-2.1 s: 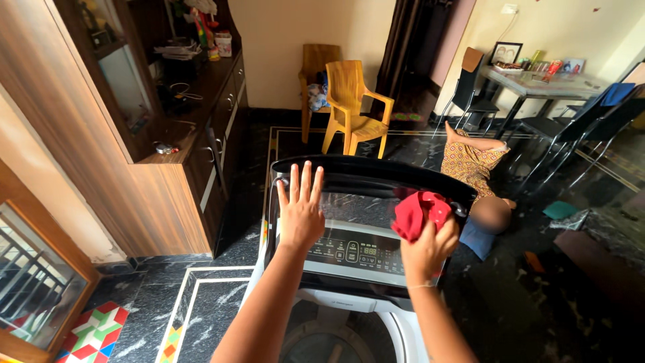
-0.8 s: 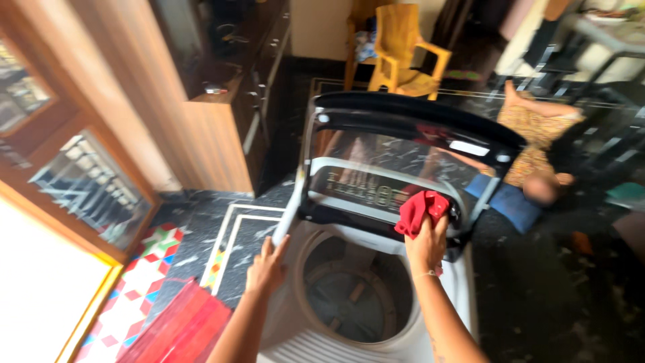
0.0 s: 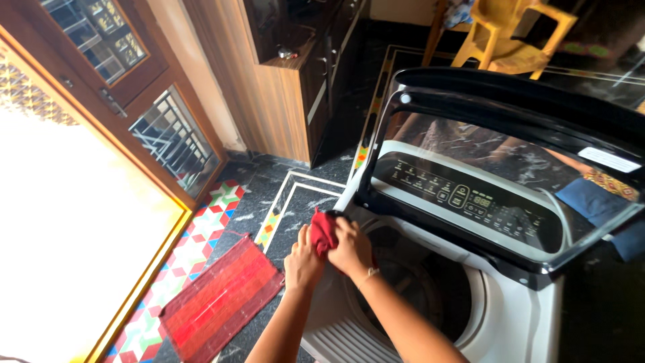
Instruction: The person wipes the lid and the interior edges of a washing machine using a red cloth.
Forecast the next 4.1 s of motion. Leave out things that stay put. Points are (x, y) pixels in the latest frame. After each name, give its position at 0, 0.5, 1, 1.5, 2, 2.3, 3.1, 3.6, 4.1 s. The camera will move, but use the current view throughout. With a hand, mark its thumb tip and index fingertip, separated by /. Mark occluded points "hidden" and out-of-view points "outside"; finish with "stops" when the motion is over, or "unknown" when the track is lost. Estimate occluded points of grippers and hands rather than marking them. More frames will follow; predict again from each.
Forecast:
red cloth: (324, 232) (335, 203) (334, 212) (338, 285) (377, 337) (344, 324) (333, 270) (360, 222) (346, 205)
left hand: (318, 246)/(308, 226) (327, 243)/(309, 226) (329, 243)/(319, 234) (326, 283)/(322, 260) (321, 288)/(310, 258) (330, 266)/(310, 263) (314, 255)/(308, 256) stops
right hand: (328, 244)/(330, 230) (337, 212)/(339, 199) (336, 227)/(338, 208) (338, 301)/(342, 283) outside/(381, 331) (342, 356)/(352, 326) (325, 288)/(333, 257) (346, 223)/(355, 220) (356, 196)/(364, 179)

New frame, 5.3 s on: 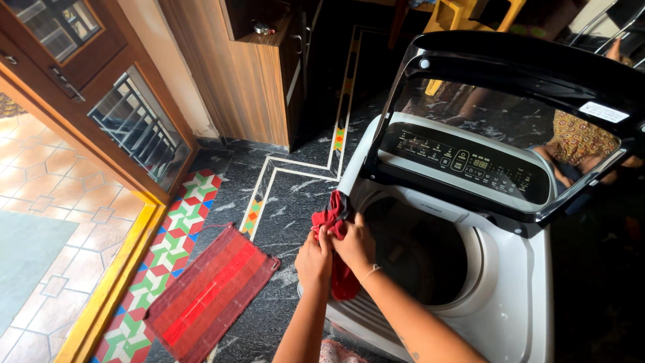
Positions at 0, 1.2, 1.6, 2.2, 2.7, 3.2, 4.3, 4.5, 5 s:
red cloth: (336, 227) (351, 282) (429, 314) (362, 269) (410, 303) (493, 279) (504, 338) (492, 330) (474, 316)
left hand: (322, 228)/(318, 237) (325, 240)/(317, 221) (328, 240)/(325, 226) (334, 242)/(322, 224) (333, 244)/(324, 226) (424, 306)/(403, 289) (440, 316)/(423, 306) (439, 322)/(426, 306) (375, 310)/(349, 289)
right hand: (328, 233)/(339, 228) (336, 297)/(346, 268) (412, 313)/(431, 302) (330, 284)/(345, 250) (397, 329)/(397, 305) (485, 309)/(484, 294) outside/(490, 357) (477, 356)/(476, 339) (458, 330)/(462, 316)

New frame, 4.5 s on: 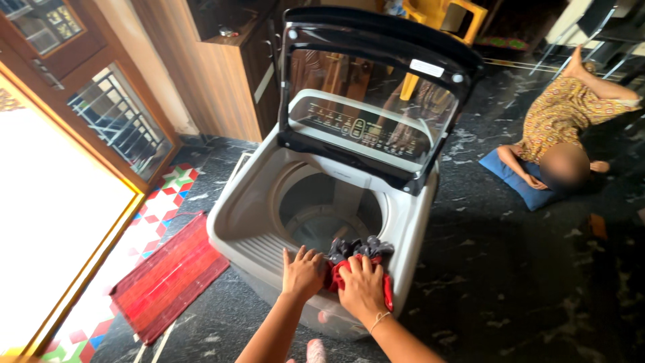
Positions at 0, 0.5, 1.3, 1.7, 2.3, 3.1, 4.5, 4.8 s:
red cloth: (357, 266) (352, 260) (355, 258) (300, 247) (361, 261) (326, 255) (297, 223) (267, 162)
left hand: (324, 266)/(318, 254) (267, 251)/(250, 235) (269, 243)/(254, 222) (269, 246)/(256, 223) (270, 246)/(258, 223) (250, 209)/(242, 174) (252, 186)/(245, 164) (245, 181)/(231, 160)
right hand: (341, 287)/(342, 274) (336, 271)/(342, 260) (345, 272)/(348, 254) (285, 258)/(291, 242) (339, 276)/(353, 260) (304, 248)/(317, 250) (294, 214)/(293, 221) (266, 153)/(272, 149)

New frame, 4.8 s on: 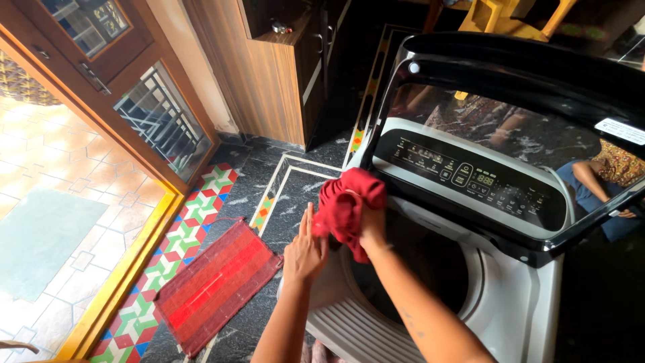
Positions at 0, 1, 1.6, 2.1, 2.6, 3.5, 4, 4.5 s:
red cloth: (348, 209) (332, 214) (325, 197) (328, 193) (330, 296) (352, 310) (421, 350) (507, 327)
left hand: (324, 235)/(307, 206) (318, 239)/(320, 223) (316, 240)/(316, 220) (334, 235)/(309, 203) (337, 263)/(322, 229) (357, 302)/(341, 274) (420, 334)/(398, 302) (482, 324)/(456, 295)
right hand: (348, 199)/(353, 191) (329, 222)/(341, 198) (318, 204)/(323, 186) (326, 194)/(331, 174) (331, 263)/(334, 245) (351, 308)/(351, 295) (418, 349)/(422, 325) (505, 330)/(500, 317)

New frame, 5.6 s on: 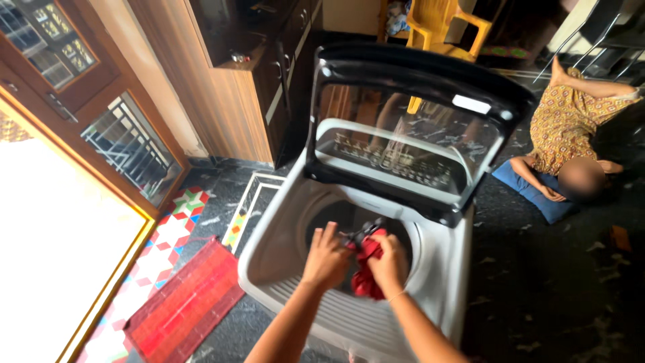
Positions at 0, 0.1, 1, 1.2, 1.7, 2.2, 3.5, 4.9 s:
red cloth: (368, 259) (340, 255) (298, 194) (297, 191) (295, 204) (294, 195) (274, 202) (271, 211)
left hand: (350, 261)/(350, 250) (310, 238)/(314, 227) (285, 230)/(273, 210) (285, 228)/(273, 208) (290, 227)/(272, 196) (287, 224)/(273, 197) (271, 234)/(260, 232) (258, 215)/(254, 204)
right hand: (372, 256)/(371, 238) (343, 258)/(343, 237) (295, 186)/(288, 182) (291, 184)/(285, 181) (292, 194)/(282, 189) (295, 193)/(285, 178) (270, 203)/(271, 185) (267, 210)/(268, 196)

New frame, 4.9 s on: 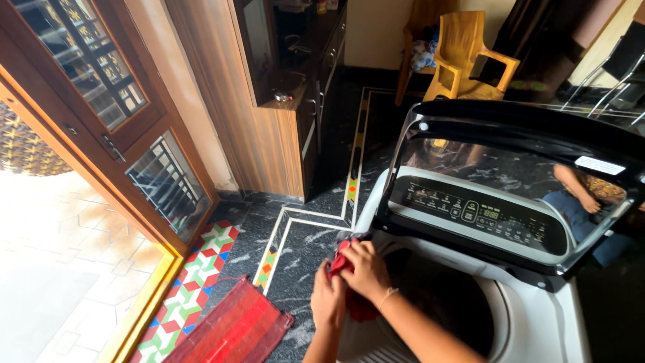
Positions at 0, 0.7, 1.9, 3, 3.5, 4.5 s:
red cloth: (348, 270) (355, 243) outside (564, 338) (561, 309) (591, 269)
left hand: (335, 275)/(325, 260) (356, 287)/(338, 257) (405, 339)/(397, 330) outside/(520, 319) outside/(529, 317) (578, 342)/(549, 286)
right hand: (343, 269)/(342, 252) (349, 248)/(350, 228) outside/(399, 351) (563, 358)/(556, 331) (551, 323)/(551, 310) (604, 248)/(614, 212)

